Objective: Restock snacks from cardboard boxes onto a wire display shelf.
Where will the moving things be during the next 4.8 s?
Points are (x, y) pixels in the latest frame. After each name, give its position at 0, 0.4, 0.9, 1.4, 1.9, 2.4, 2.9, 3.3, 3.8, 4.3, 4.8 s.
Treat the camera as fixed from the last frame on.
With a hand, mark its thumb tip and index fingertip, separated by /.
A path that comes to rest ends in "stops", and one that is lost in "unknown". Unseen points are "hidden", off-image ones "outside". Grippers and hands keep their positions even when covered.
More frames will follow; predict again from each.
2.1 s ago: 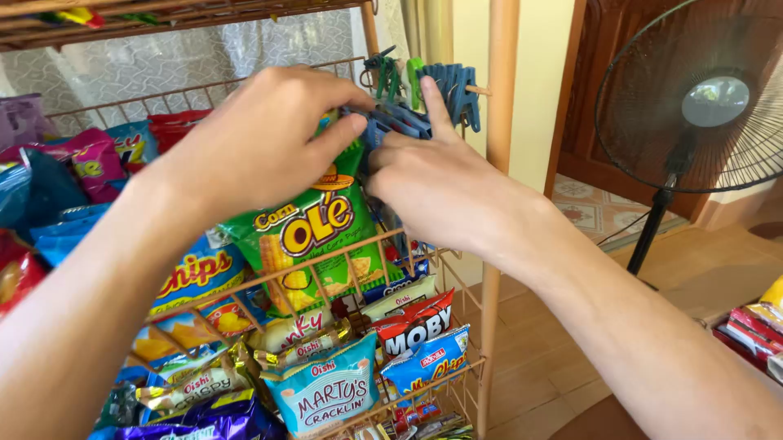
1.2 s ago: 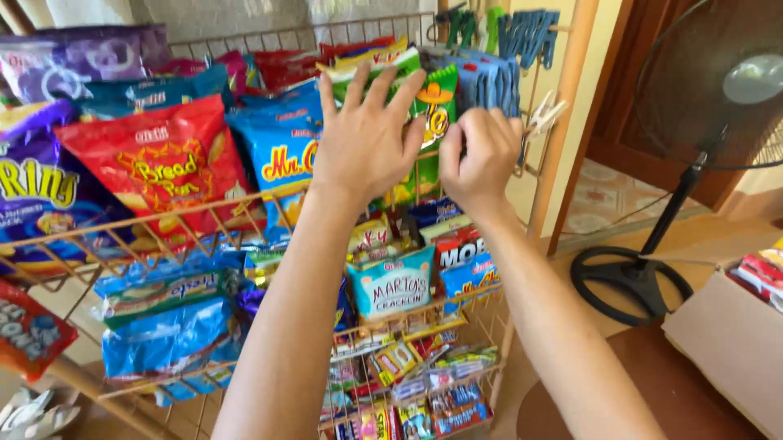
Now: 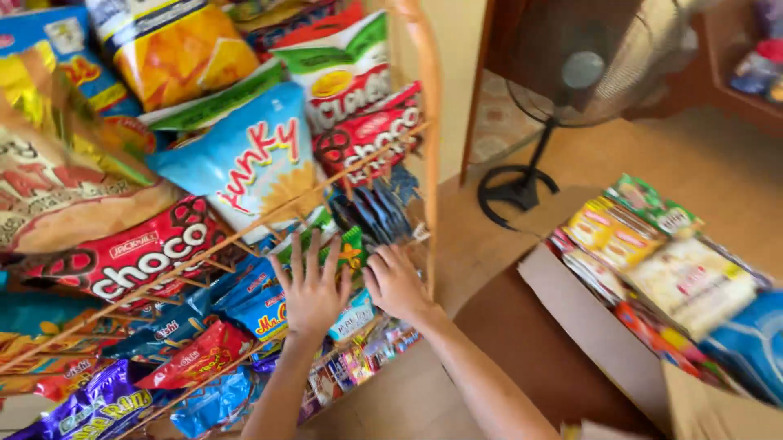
left hand: (345, 267)/(335, 236) (404, 307)/(384, 264) outside outside outside outside outside outside outside outside outside
right hand: (369, 271)/(374, 267) (466, 367)/(472, 348) outside outside outside outside outside outside outside outside outside

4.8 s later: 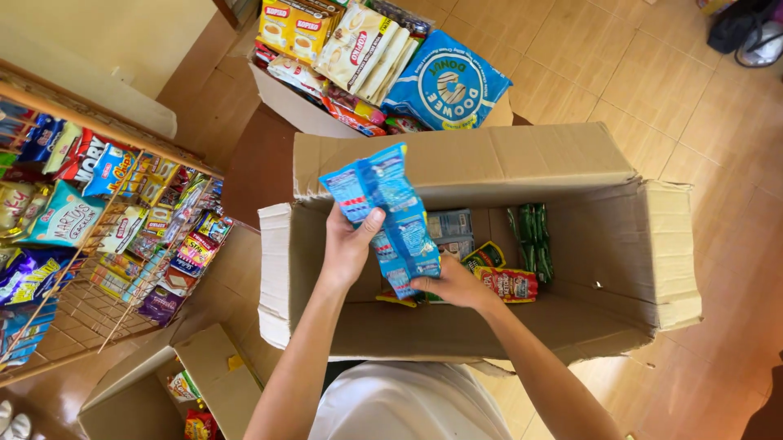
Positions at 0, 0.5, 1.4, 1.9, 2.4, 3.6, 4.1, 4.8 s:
strip of bright blue sachets: (389, 220) (403, 261) (417, 276) (415, 262) (412, 261) (381, 256) (369, 253) (413, 299)
left hand: (378, 212)/(373, 193) (391, 262)/(398, 251) (381, 267)/(383, 263) (399, 272)/(396, 254) (401, 270)/(402, 257) (370, 260)/(376, 230) (306, 213)/(322, 194) (377, 308)/(400, 234)
right hand: (411, 286)/(403, 273) (420, 285)/(414, 261) (429, 289)/(419, 287) (429, 269)/(437, 269) (430, 270)/(427, 255) (420, 285)/(415, 245) (440, 293)/(430, 285) (460, 319)/(420, 281)

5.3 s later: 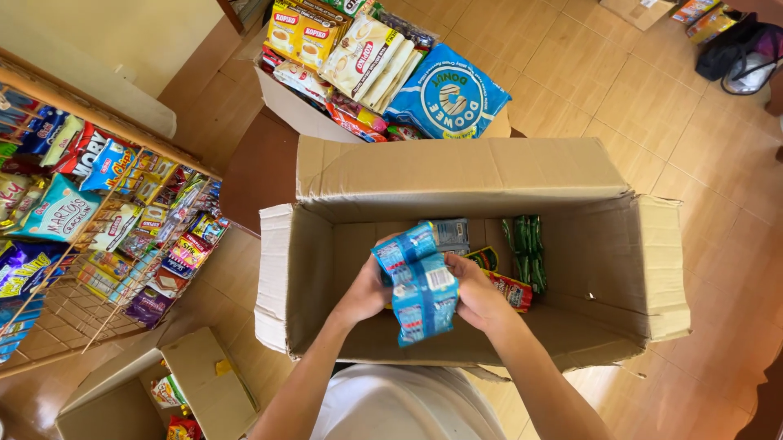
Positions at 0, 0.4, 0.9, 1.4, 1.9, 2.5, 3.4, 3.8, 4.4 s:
strip of bright blue sachets: (416, 281) (400, 268) (416, 286) (448, 253) (452, 278) (427, 282) (394, 270) stops
left hand: (412, 289)/(403, 237) (375, 251)/(384, 239) (399, 257)/(398, 245) (446, 309)/(411, 249) (438, 328)/(432, 269) (427, 277)/(417, 262) (355, 241)/(400, 236) stops
right hand: (432, 278)/(426, 260) (478, 252)/(462, 239) (424, 275)/(423, 258) (471, 249)/(452, 240) (475, 260)/(462, 247) (423, 295)/(441, 235) (398, 345)/(426, 270) (406, 320)/(429, 273) (410, 326)/(443, 260)

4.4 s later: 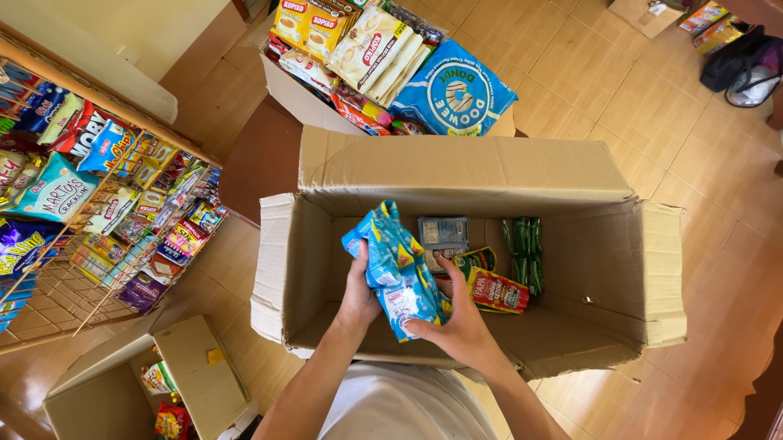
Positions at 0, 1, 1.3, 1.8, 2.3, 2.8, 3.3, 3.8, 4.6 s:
strip of bright blue sachets: (396, 269) (329, 294) (272, 315) (170, 348) (92, 432) (127, 378) (122, 307) (128, 183) (168, 141)
bundle of gray-blue sachets: (12, 88) (12, 88) (12, 88) (12, 88) (12, 88) (12, 88) (12, 88) (12, 88) outside
left hand: (358, 241)/(398, 235) (289, 274)/(325, 257) (230, 303)/(267, 284) (86, 376)/(134, 334) outside outside (124, 349)/(105, 364) (121, 271)/(121, 247) outside
right hand: (408, 326)/(443, 260) (335, 340)/(365, 311) (281, 366)/(306, 335) (243, 367)/(267, 342) (156, 354)/(116, 389) (146, 335)/(160, 316) (123, 253)/(137, 280) (98, 158)/(105, 146) (145, 120)/(154, 110)

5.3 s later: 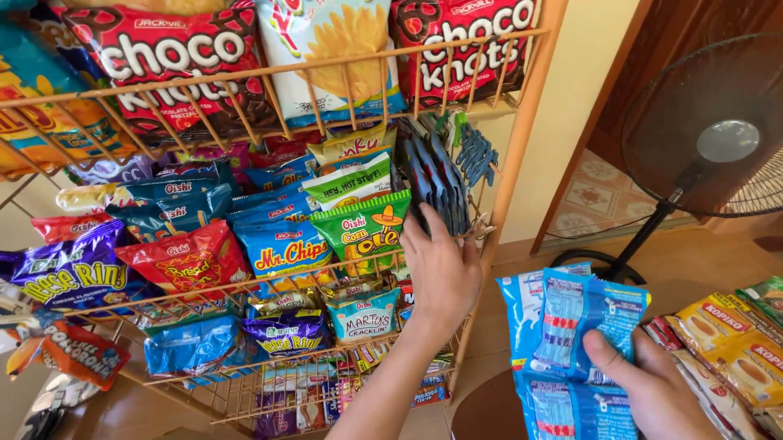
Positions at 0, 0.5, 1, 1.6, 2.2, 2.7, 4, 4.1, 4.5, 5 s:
strip of bright blue sachets: (577, 361) (571, 361) (531, 299) (449, 199) (447, 195) (442, 207) (422, 176) (422, 174) (421, 177) (436, 194)
bundle of gray-blue sachets: (433, 181) (430, 169) (430, 162) hidden hidden (463, 225) (445, 169) stops
left hand: (466, 242)/(420, 206) (462, 211)/(412, 186) (474, 257)/(480, 211) (458, 270)/(461, 229) (430, 272)/(432, 223) (434, 275)/(435, 238) (424, 248)/(421, 195) (418, 250)/(421, 195) (421, 237)/(420, 216) (422, 193)/(434, 158)
right hand: (593, 332)/(586, 318) (590, 337)/(583, 320) (519, 236)/(503, 239) (447, 153)/(433, 166) (439, 158)/(448, 161) (429, 166)/(439, 156) (443, 198)/(444, 178) (442, 196)/(442, 181) (445, 187)/(448, 184) (416, 237)/(436, 201)

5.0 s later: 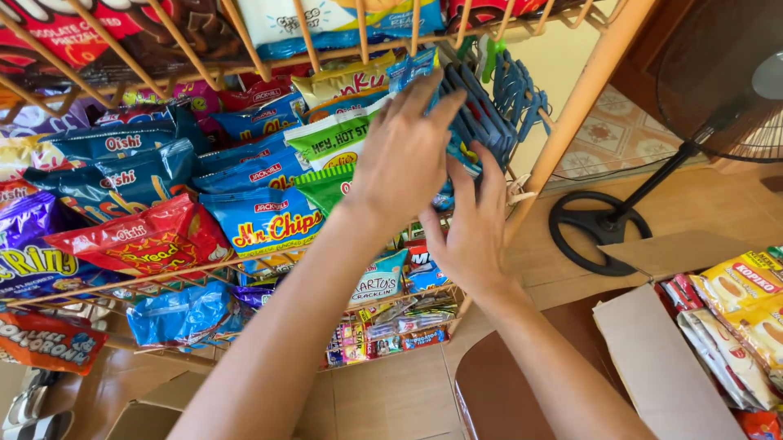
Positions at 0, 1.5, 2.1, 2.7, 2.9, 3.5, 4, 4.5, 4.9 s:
strip of bright blue sachets: (450, 147) (438, 149) (436, 153) (441, 147) (442, 143) (445, 156) (405, 122) stops
left hand: (431, 144)/(450, 96) (409, 113)/(412, 63) (428, 86)/(426, 91) (448, 130)/(435, 93) (443, 129)/(428, 99) (440, 137)/(426, 107) (446, 283)/(461, 238) outside/(440, 383) outside
right hand: (421, 202)/(450, 157) (421, 191)/(439, 164) (420, 196)/(428, 170) (420, 197)/(427, 167) (420, 200)/(427, 168) (421, 201)/(425, 169) (427, 249)/(430, 191) outside unknown

